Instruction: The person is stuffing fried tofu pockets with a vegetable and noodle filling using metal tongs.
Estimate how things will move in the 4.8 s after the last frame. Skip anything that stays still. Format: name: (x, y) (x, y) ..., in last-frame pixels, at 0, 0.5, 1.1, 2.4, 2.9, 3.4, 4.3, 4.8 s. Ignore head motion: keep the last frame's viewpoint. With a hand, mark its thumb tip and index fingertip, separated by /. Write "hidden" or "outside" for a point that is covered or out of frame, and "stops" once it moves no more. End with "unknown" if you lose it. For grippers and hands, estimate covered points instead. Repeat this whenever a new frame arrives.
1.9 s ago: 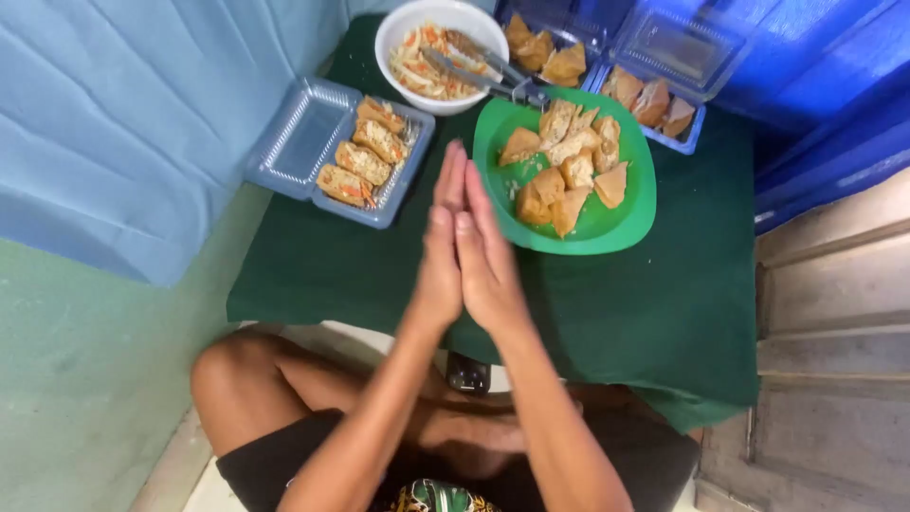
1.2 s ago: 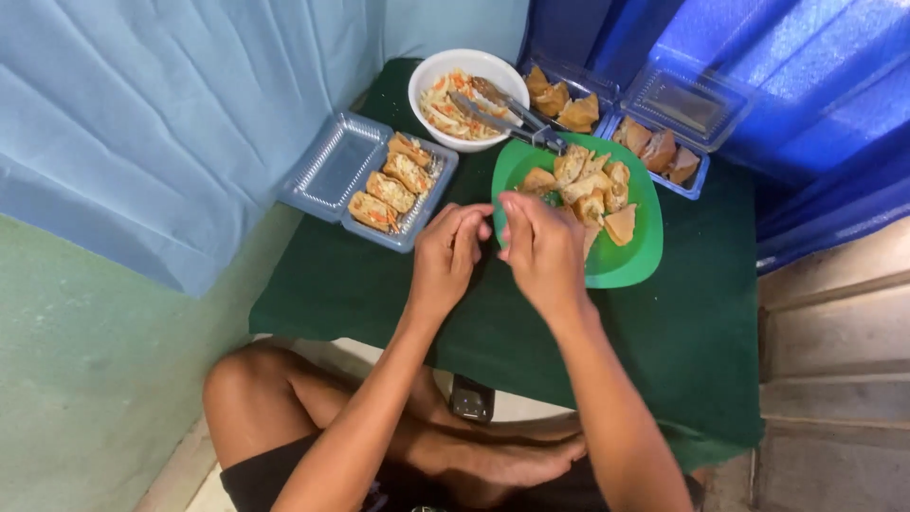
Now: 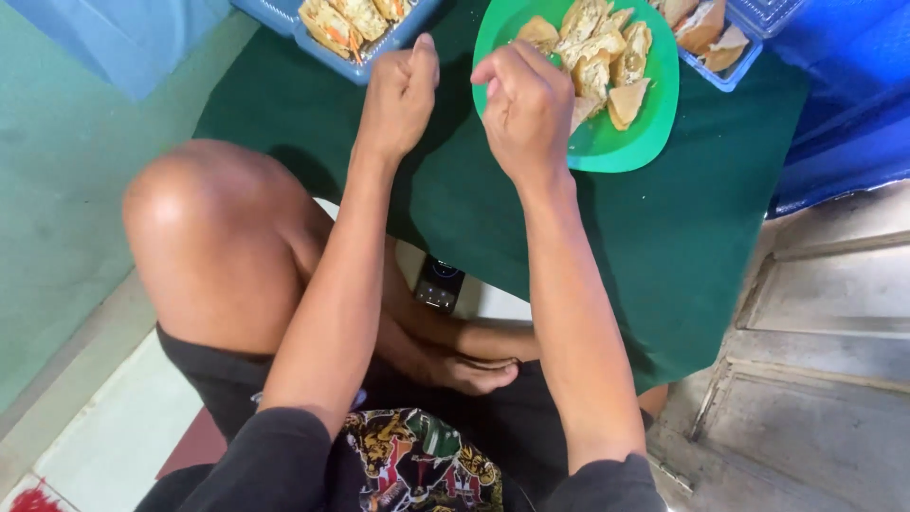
stuffed fried tofu pocket: (331, 27) (331, 27) (331, 27) (316, 26) (319, 14) outside outside outside
left hand: (423, 45)/(422, 100) (424, 46)/(429, 77) outside (287, 33)/outside (290, 31)/outside (272, 21)/outside (286, 26)/outside (368, 19)/outside
right hand: (497, 76)/(483, 81) (469, 86)/(471, 100) outside (348, 46)/(361, 56) outside (356, 57)/(361, 72) outside outside

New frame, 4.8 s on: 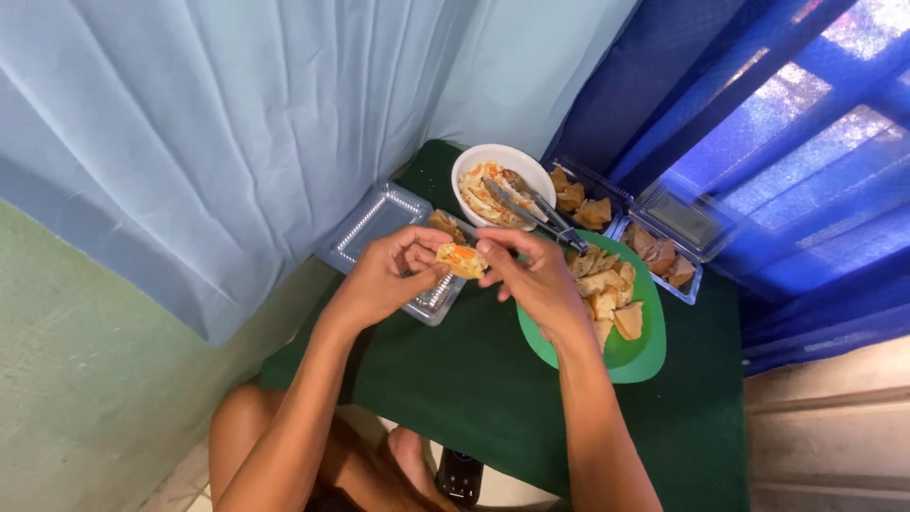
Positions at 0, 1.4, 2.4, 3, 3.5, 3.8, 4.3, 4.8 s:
stuffed fried tofu pocket: (462, 260) (537, 244) (532, 240) stops
metal tongs: (536, 212) (536, 212) (542, 205) (586, 166) (577, 164) (568, 168) (587, 163) (584, 163)
left hand: (446, 278)/(448, 243) (509, 318)/(506, 272) (530, 248)/(517, 229) (530, 249)/(515, 226) (524, 245)/(513, 227) (523, 245)/(510, 227) (522, 243)/(502, 239) (524, 244)/(500, 232)
right hand: (481, 246)/(477, 238) (541, 240)/(543, 231) (559, 241)/(578, 221) (589, 156)/(610, 146) (588, 154)/(600, 154) (566, 161)/(578, 157) (595, 153)/(608, 147) (593, 156)/(603, 153)

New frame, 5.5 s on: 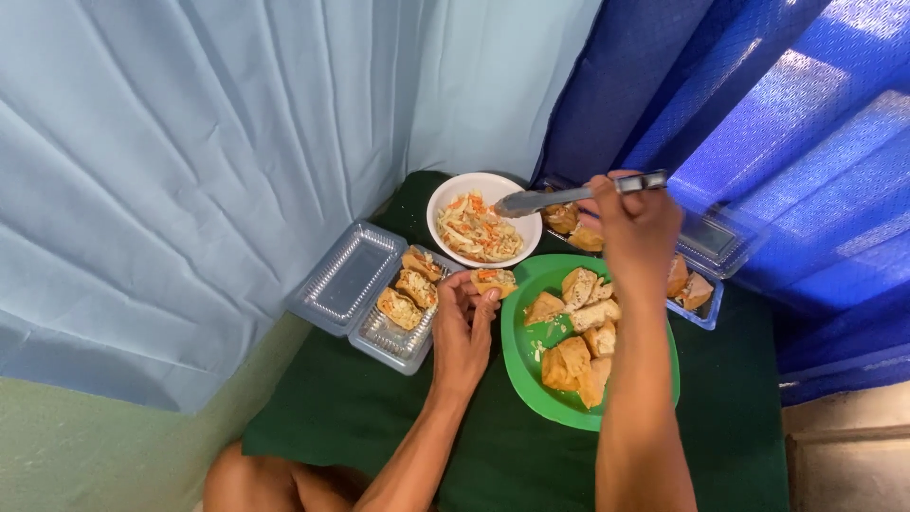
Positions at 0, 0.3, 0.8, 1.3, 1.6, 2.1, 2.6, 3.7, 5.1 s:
metal tongs: (580, 193) (603, 222) (586, 234) (617, 197) (590, 192) (556, 197) (568, 196) (549, 200) (577, 230)
right hand: (597, 181)/(604, 183) (636, 200)/(639, 194) (604, 215)/(607, 203) (645, 179)/(647, 179) (610, 181)/(622, 180) (571, 190)/(583, 182) (564, 192)/(587, 178) (546, 196)/(565, 185) (610, 212)/(612, 204)

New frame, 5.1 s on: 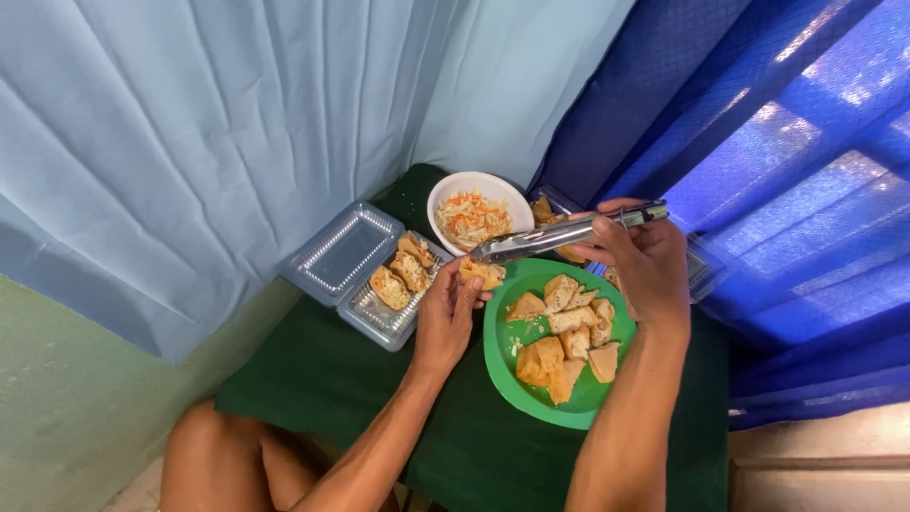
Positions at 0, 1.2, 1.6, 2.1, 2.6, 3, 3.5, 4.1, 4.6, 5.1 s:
metal tongs: (569, 232) (555, 243) (559, 241) (594, 212) (547, 207) (578, 206) (590, 230) (587, 238) (562, 244) (567, 236)
left hand: (477, 279)/(469, 260) (480, 277)/(468, 260) (482, 280)/(468, 263) (493, 285)/(478, 264) stops
right hand: (601, 219)/(602, 212) (589, 224)/(586, 237) (592, 217)/(594, 233) (632, 197)/(635, 208) (552, 199)/(568, 192) (600, 195)/(611, 195) (628, 211)/(630, 208) (624, 217)/(624, 216) (599, 219)/(599, 229) (606, 214)/(604, 228)

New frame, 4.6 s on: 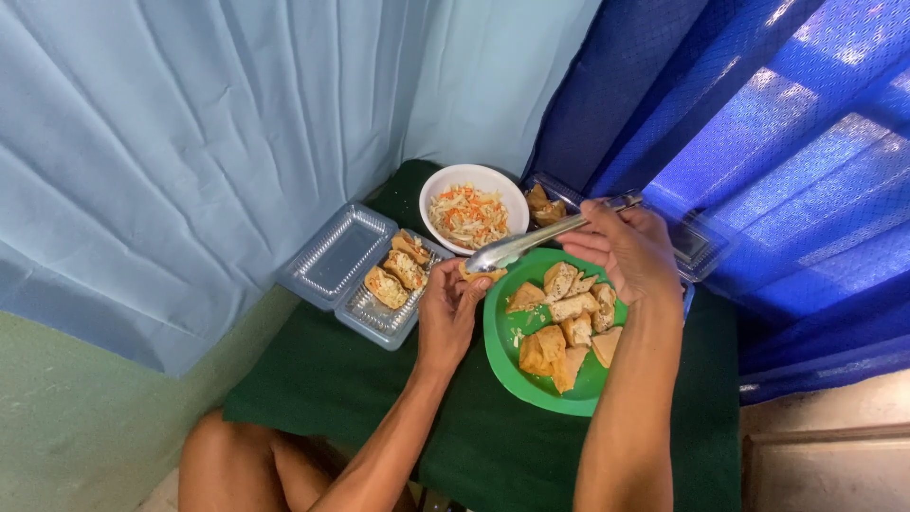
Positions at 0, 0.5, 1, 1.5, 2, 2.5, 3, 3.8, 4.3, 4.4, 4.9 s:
stuffed fried tofu pocket: (482, 270) (479, 267) (481, 266) (479, 265) (490, 265) (481, 224) (478, 225) (481, 228) (483, 228) (482, 228) (487, 201)
metal tongs: (553, 232) (559, 223) (553, 193) (547, 194) (583, 192) (591, 191) (585, 191) (561, 201) (571, 199) (572, 199) (598, 187)
left hand: (484, 279)/(468, 263) (487, 278)/(470, 260) (489, 276)/(469, 261) (485, 276)/(467, 262) (494, 277)/(473, 260) (480, 231)/(463, 218) (476, 232)/(458, 216) (479, 233)/(464, 219) (479, 233)/(465, 221) (478, 233)/(464, 220) (487, 206)/(471, 194)
right hand: (589, 204)/(590, 214) (596, 198)/(595, 212) (557, 188)/(577, 177) (549, 190)/(564, 181) (612, 180)/(620, 178) (637, 182)/(638, 178) (637, 182)/(637, 179) (604, 184)/(607, 202) (617, 188)/(618, 184) (621, 188)/(621, 185) (649, 184)/(646, 197)

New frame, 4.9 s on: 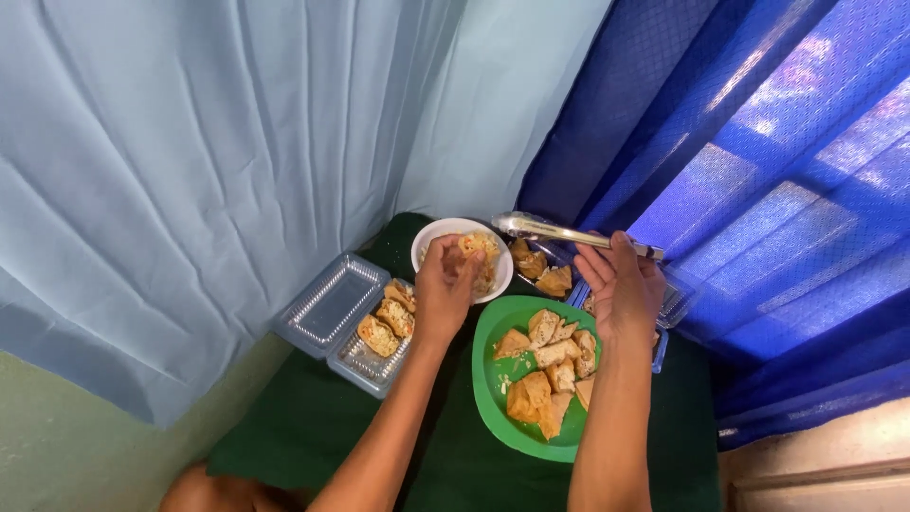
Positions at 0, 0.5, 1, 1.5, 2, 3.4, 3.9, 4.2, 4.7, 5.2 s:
stuffed fried tofu pocket: (478, 249) (487, 247) (484, 250) (486, 253) (463, 235) (425, 283) (450, 297) (454, 302) (413, 309) (347, 346)
metal tongs: (579, 238) (575, 242) (573, 237) (549, 249) (565, 242) (485, 271) stops
left hand: (479, 254)/(463, 242) (486, 252)/(478, 235) (486, 256)/(477, 238) (487, 255)/(477, 238) (458, 240)/(449, 225) (418, 293)/(413, 267) (446, 313)/(442, 275) (435, 314)/(436, 284) (400, 323)/(401, 291) (334, 355)/(335, 325)
right hand: (624, 237)/(622, 248) (620, 237)/(618, 255) (621, 231)/(616, 248) (585, 239)/(584, 255) (602, 234)/(606, 249) (428, 321)/(444, 256) (452, 318)/(458, 273) (453, 325)/(462, 281) (452, 323)/(454, 298) (404, 354)/(395, 341)

